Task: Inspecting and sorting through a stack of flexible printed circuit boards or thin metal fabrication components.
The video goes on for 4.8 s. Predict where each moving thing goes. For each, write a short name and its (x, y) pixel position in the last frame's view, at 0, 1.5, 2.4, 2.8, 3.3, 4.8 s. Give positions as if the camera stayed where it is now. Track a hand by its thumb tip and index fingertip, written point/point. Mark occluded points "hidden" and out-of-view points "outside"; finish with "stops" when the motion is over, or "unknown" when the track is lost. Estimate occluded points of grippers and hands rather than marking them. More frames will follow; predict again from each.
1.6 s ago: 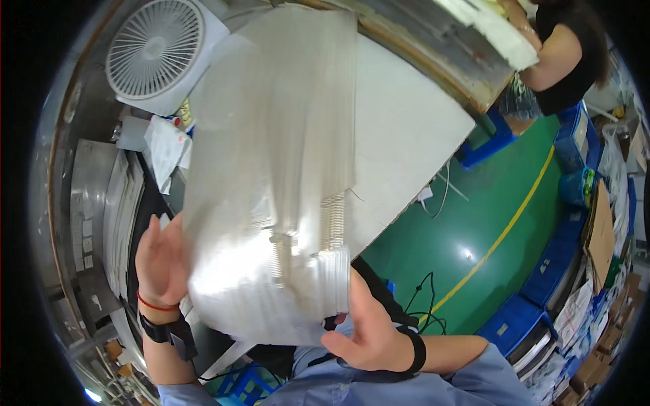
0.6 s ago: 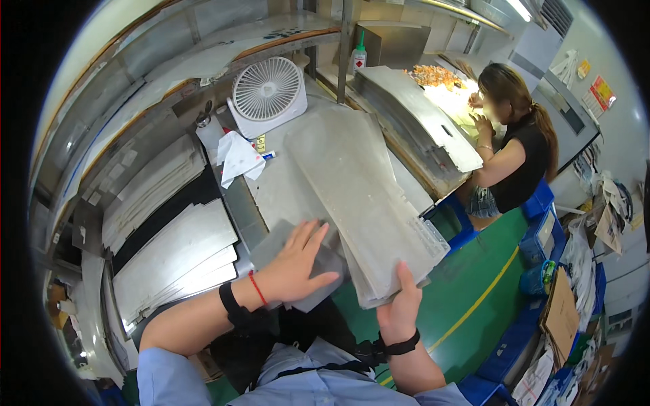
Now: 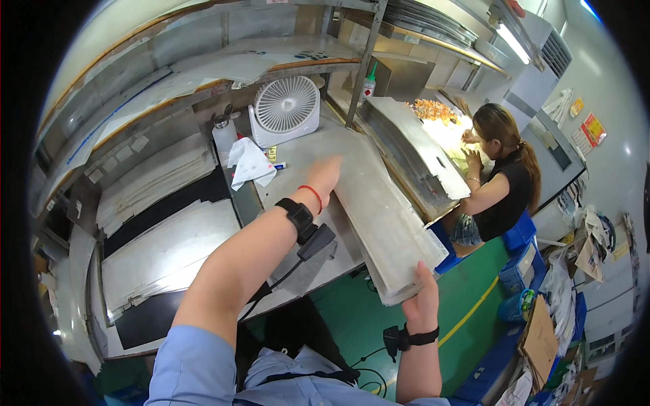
stack of translucent circuit sheets: (378, 213) (390, 186) stops
clear printed circuit sheet: hidden (161, 254) (172, 259) (168, 259) (171, 244) hidden
left hand: (338, 156)/(337, 161) (106, 298)/(104, 286) (94, 236)/(105, 232) (93, 238)/(103, 232) (110, 246)/(111, 237) (92, 237)/(97, 229)
right hand: (421, 264)/(418, 254) (243, 315)/(237, 253) (222, 206)/(222, 194) (222, 202)/(220, 199) (221, 191)/(220, 189) (218, 202)/(216, 199)

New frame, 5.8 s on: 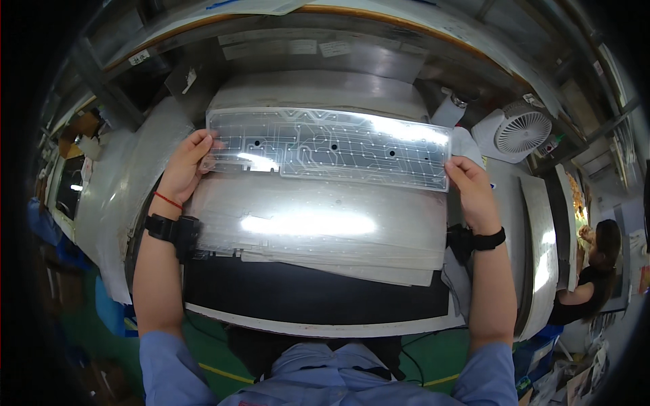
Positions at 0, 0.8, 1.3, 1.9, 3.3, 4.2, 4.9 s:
clear printed circuit sheet: (330, 148) (328, 155) (322, 157) (320, 170) (329, 157) (332, 150) (331, 146)
right hand: (448, 164)/(441, 163) (451, 167)/(447, 154) (445, 175)/(446, 150) (451, 174)/(445, 158) (453, 163)/(444, 164) (455, 169)/(450, 157) (456, 164)/(451, 169)

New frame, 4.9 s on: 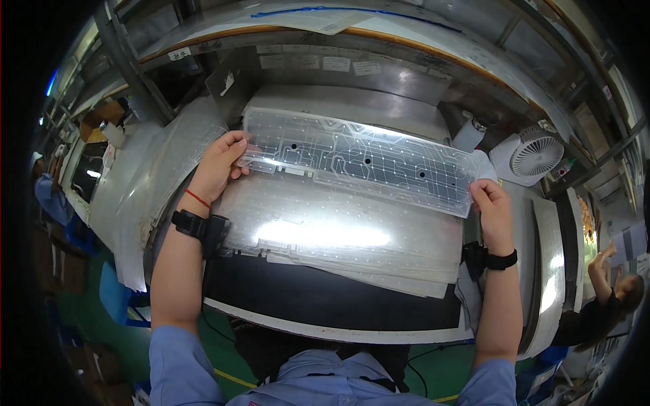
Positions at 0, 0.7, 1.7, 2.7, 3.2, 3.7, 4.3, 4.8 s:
clear printed circuit sheet: hidden (354, 204) (362, 154) (358, 150) (350, 116) hidden hidden hidden
clear printed circuit sheet: hidden hidden hidden hidden (357, 193) (362, 191) (357, 180) (359, 159)
left hand: (243, 141)/(250, 140) (234, 134)/(243, 127) (237, 139)/(244, 134) (239, 138)/(245, 135) (228, 130)/(236, 122) (246, 142)/(254, 136) (251, 150)/(258, 152) (238, 138)/(246, 138)
right hand: (474, 185)/(469, 189) (459, 199)/(455, 196) (474, 185)/(468, 182) (474, 183)/(471, 183) (464, 190)/(459, 184) (466, 191)/(460, 191) (471, 186)/(463, 183) (470, 186)/(463, 187)

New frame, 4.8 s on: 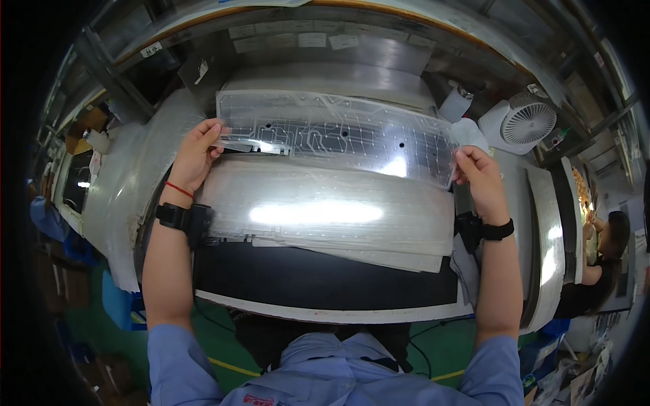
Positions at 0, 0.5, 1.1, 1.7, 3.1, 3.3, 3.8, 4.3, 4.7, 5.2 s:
clear printed circuit sheet: (340, 133) (343, 143) (344, 117) (322, 99) hidden hidden hidden hidden hidden hidden
clear printed circuit sheet: hidden hidden hidden hidden (342, 168) (345, 155) (344, 134) (346, 149) (342, 140) (329, 104)
left hand: (217, 125)/(225, 124) (223, 133)/(227, 125) (215, 121)/(224, 120) (206, 120)/(216, 113) (223, 126)/(236, 123) (234, 137)/(244, 138) (222, 127)/(230, 128) (223, 135)/(229, 128) (219, 124)/(224, 116) (207, 124)/(217, 116)
right hand: (459, 154)/(452, 156) (468, 157)/(466, 149) (466, 152)/(464, 149) (447, 165)/(444, 157) (461, 156)/(455, 151) (461, 154)/(455, 148) (460, 154)/(454, 151) (470, 160)/(465, 151) (472, 153)/(469, 144) (456, 155)/(450, 150)

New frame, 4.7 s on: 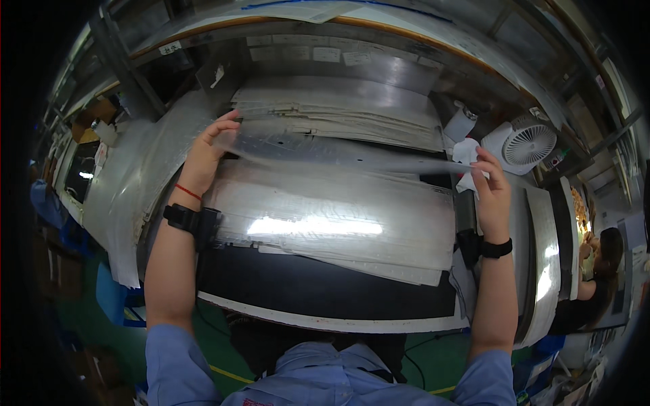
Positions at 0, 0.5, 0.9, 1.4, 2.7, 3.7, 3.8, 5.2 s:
clear printed circuit sheet: (350, 154) (341, 119) (342, 107) hidden hidden hidden hidden hidden
clear printed circuit sheet: hidden (336, 200) (341, 199) (350, 203) (354, 205) (352, 200) (352, 201) (349, 183)
left hand: (232, 130)/(238, 122) (220, 128)/(230, 121) (231, 132)/(238, 123) (265, 197)/(271, 191) (264, 198)/(270, 195) (269, 176)/(265, 165) (271, 183)/(268, 171) (238, 134)/(241, 124)
right hand: (475, 173)/(472, 164) (459, 174)/(454, 169) (449, 192)/(444, 183) (449, 185)/(444, 182) (449, 186)/(444, 183) (450, 182)/(445, 181) (449, 183)/(445, 181) (462, 175)/(455, 171)

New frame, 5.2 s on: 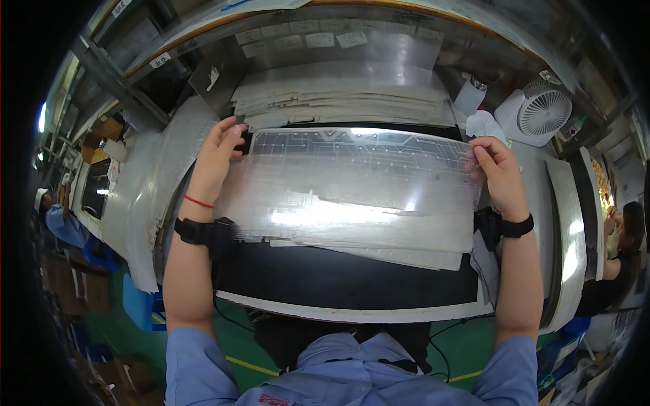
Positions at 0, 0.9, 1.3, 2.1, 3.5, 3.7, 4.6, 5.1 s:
clear printed circuit sheet: (361, 167) (344, 109) (366, 95) hidden hidden hidden hidden hidden
clear printed circuit sheet: hidden hidden (373, 199) (373, 199) (348, 143) (348, 140) (354, 145) (345, 115)
left hand: (239, 132)/(242, 121) (224, 127)/(235, 119) (249, 122)/(261, 105) (474, 246)/(471, 221) (246, 130)/(258, 132) (238, 125)/(249, 126) (239, 131)/(244, 124) (230, 122)/(239, 120)
right hand: (476, 149)/(468, 145) (491, 139)/(484, 127) (505, 131)/(496, 120) (481, 159)/(487, 137) (460, 151)/(457, 145) (467, 146)/(460, 141) (480, 148)/(476, 140) (469, 145)/(462, 141)

